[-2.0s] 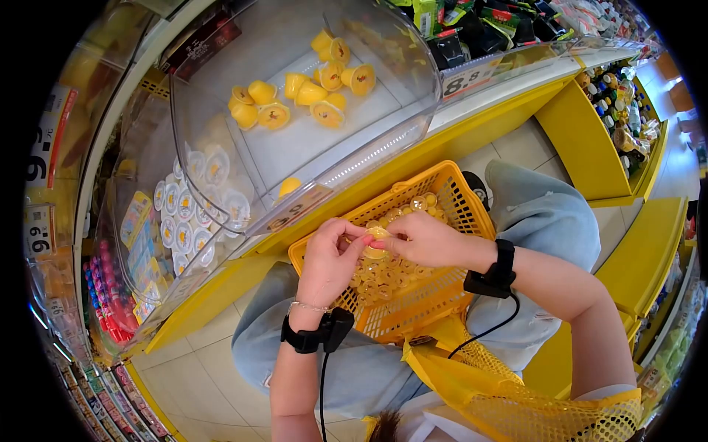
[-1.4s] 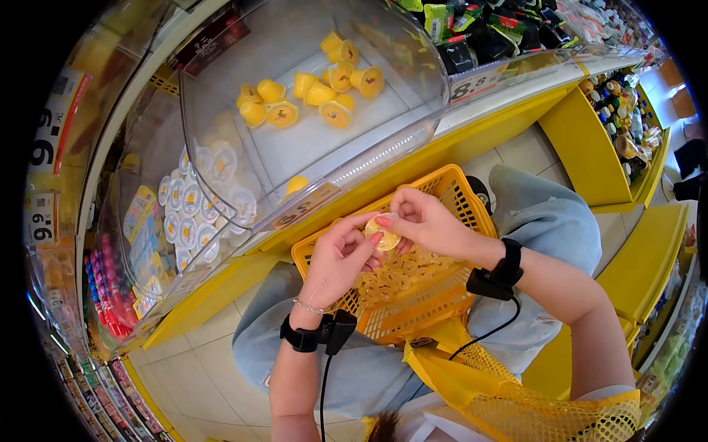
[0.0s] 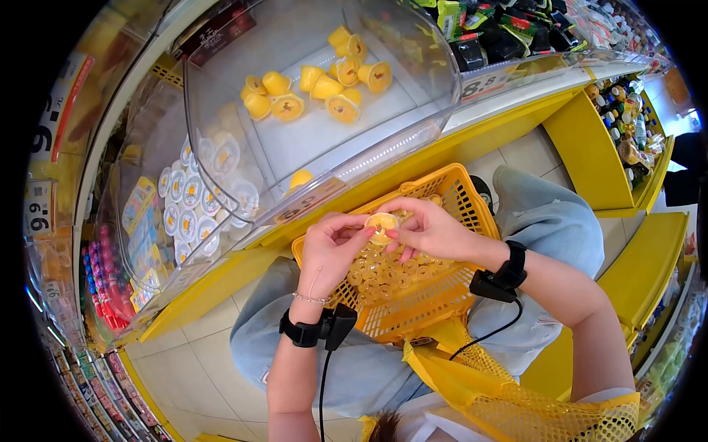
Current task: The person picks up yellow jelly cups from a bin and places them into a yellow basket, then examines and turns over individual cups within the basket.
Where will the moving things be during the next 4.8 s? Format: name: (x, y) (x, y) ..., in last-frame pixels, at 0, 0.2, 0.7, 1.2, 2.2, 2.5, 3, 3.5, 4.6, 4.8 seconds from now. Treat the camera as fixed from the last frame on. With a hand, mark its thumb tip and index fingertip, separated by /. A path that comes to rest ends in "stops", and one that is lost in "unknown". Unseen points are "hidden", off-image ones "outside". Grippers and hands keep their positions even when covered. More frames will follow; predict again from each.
left hand: (370, 231)/(369, 220) (370, 233)/(368, 222) (375, 236)/(362, 237) (381, 237)/(368, 248) (380, 232)/(371, 251) (380, 234)/(372, 251) (373, 233)/(369, 227) (391, 246)/(382, 215) (366, 252)/(354, 254) (366, 249)/(356, 255)

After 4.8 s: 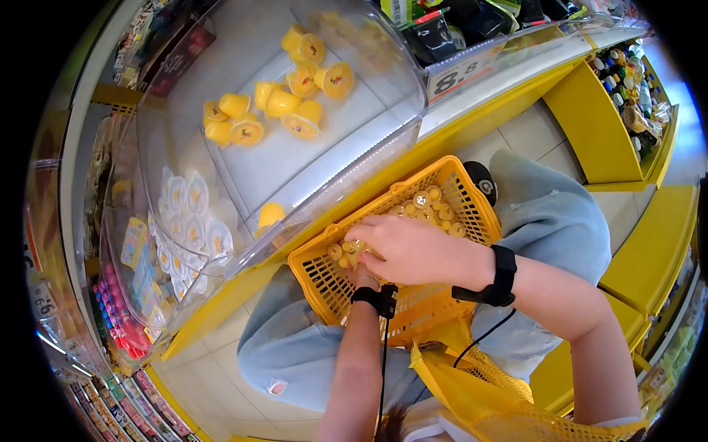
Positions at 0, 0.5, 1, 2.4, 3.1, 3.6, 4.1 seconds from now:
yellow jelly cup: (302, 120) (302, 120) (302, 120) (302, 120) (237, 251) (354, 266) (350, 257)
left hand: (366, 250)/(357, 256) (365, 250)/(358, 256) (360, 257)/(354, 263) (334, 267)/(318, 263) (328, 259)/(312, 248) (345, 266)/(344, 242) (363, 277)/(344, 233)
right hand: (365, 259)/(356, 241) (356, 260)/(347, 246) (358, 257)/(349, 241) (251, 134)/(250, 107) (216, 267)/(207, 249) (343, 269)/(336, 259) (349, 254)/(352, 247)

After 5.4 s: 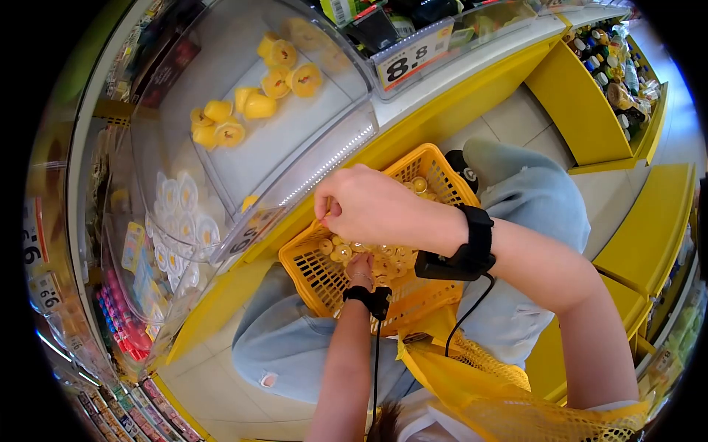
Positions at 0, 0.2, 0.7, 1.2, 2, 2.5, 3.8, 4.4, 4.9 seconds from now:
yellow jelly cup: (229, 133) (229, 133) (229, 133) (229, 133) (229, 133) (229, 133) (222, 141) (167, 166) (326, 262)
pair of yellow jelly cups: (254, 104) (254, 104) (254, 104) (254, 104) (254, 104) (254, 104) (257, 120) (208, 154) (363, 261)
left hand: (365, 252)/(363, 250) (376, 253)/(371, 250) (384, 252)/(374, 236) (377, 250)/(366, 241) (381, 234)/(379, 235) (343, 242)/(335, 229) (303, 267)/(278, 241) (300, 264)/(285, 241) (321, 290)/(305, 237)
right hand: (334, 215)/(330, 212) (332, 216)/(328, 212) (334, 218)/(330, 214) (332, 215)/(331, 214) (328, 212)/(328, 209) (324, 207)/(319, 202) (225, 171)/(218, 129) (169, 192)/(170, 167) (333, 286)/(314, 264)

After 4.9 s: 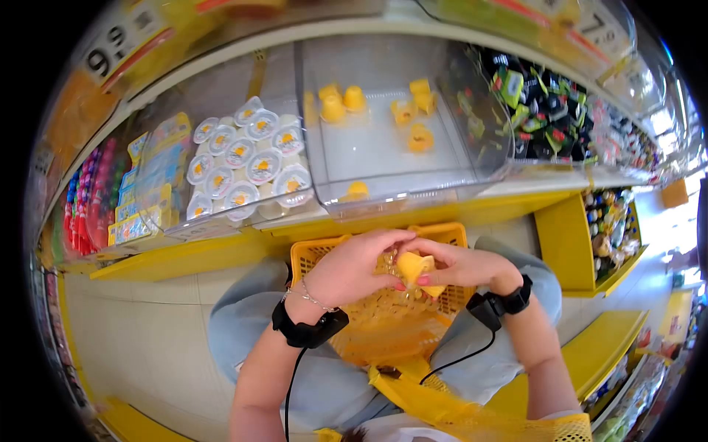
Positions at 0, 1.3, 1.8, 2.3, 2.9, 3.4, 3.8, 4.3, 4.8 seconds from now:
yellow jelly cup: (409, 266) (383, 251) (389, 252) (390, 257) (385, 261) (383, 261) (368, 257) hidden hidden
pair of yellow jelly cups: (429, 278) (417, 251) (415, 254) (414, 253) (412, 254) (411, 254) (409, 251) (412, 236) (406, 234)
left hand: (402, 285)/(413, 239) (396, 270)/(391, 243) (406, 276)/(401, 238) (400, 276)/(402, 233) (393, 277)/(397, 238) (391, 277)/(391, 247) (377, 270)/(372, 246) (373, 279)/(368, 278) (368, 279)/(363, 275)
right hand: (417, 284)/(397, 263) (407, 255)/(406, 238) (409, 260)/(404, 242) (407, 259)/(404, 242) (407, 262)/(403, 242) (405, 264)/(402, 244) (403, 262)/(402, 244) (410, 252)/(408, 231) (403, 248)/(403, 228)

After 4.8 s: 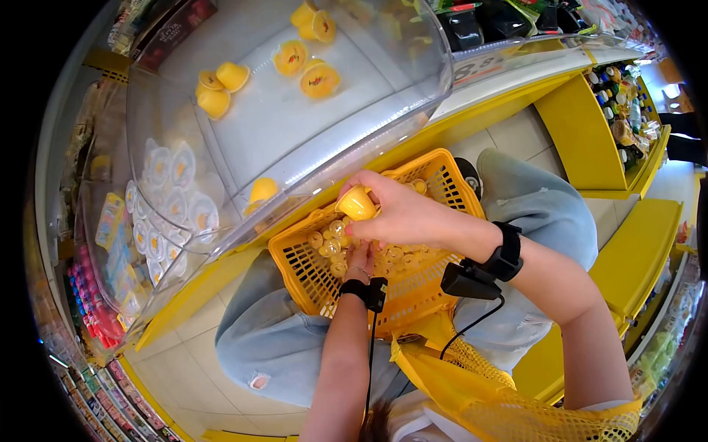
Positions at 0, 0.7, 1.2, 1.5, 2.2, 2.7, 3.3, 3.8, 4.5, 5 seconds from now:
pair of yellow jelly cups: (356, 204) (357, 205) (357, 206) (358, 206) (356, 219) (361, 223) (373, 242) (378, 250) hidden hidden
left hand: (366, 238)/(359, 235) (359, 238)/(357, 233) (355, 237)/(355, 232) (354, 237)/(354, 234) (355, 244)/(354, 241) (342, 212)/(358, 206) (353, 217)/(367, 213) (373, 235)/(382, 238) (395, 225)/(397, 224) (389, 220)/(391, 218)
right hand: (349, 231)/(346, 202) (352, 228)/(346, 198) (353, 231)/(346, 201) (355, 231)/(348, 201) (353, 244)/(347, 216) (366, 246)/(351, 221) (368, 238)/(358, 217) (370, 237)/(361, 214) (365, 208)/(359, 190) (363, 208)/(360, 193)

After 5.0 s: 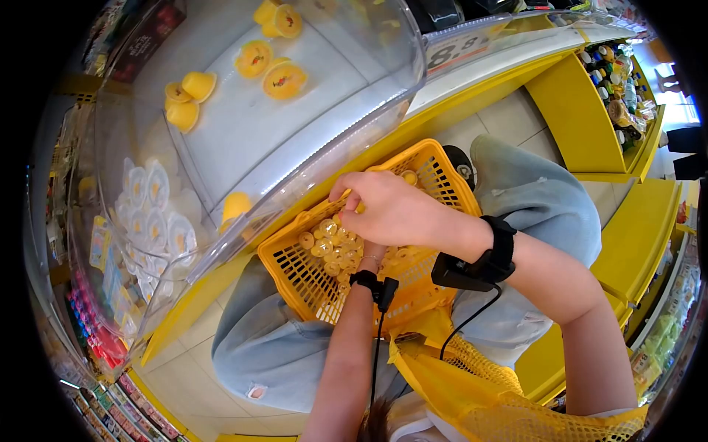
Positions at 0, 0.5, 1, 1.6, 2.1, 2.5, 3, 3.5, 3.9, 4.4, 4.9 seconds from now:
left hand: (379, 216)/(382, 213) (370, 219)/(375, 214) (376, 221)/(382, 219) (390, 228)/(395, 226) (375, 228)/(378, 225) (365, 226)/(371, 222) (367, 222)/(371, 220) (368, 218)/(367, 219) (375, 223)/(390, 223) (363, 212)/(382, 208) (371, 226)/(377, 222)
right hand: (344, 213)/(340, 196) (344, 218)/(341, 199) (342, 219)/(340, 202) (345, 221)/(341, 203) (341, 224)/(336, 206) (342, 225)/(339, 208) (343, 228)/(339, 209) (342, 228)/(337, 209) (356, 233)/(340, 213) (348, 229)/(341, 210) (346, 233)/(341, 213)

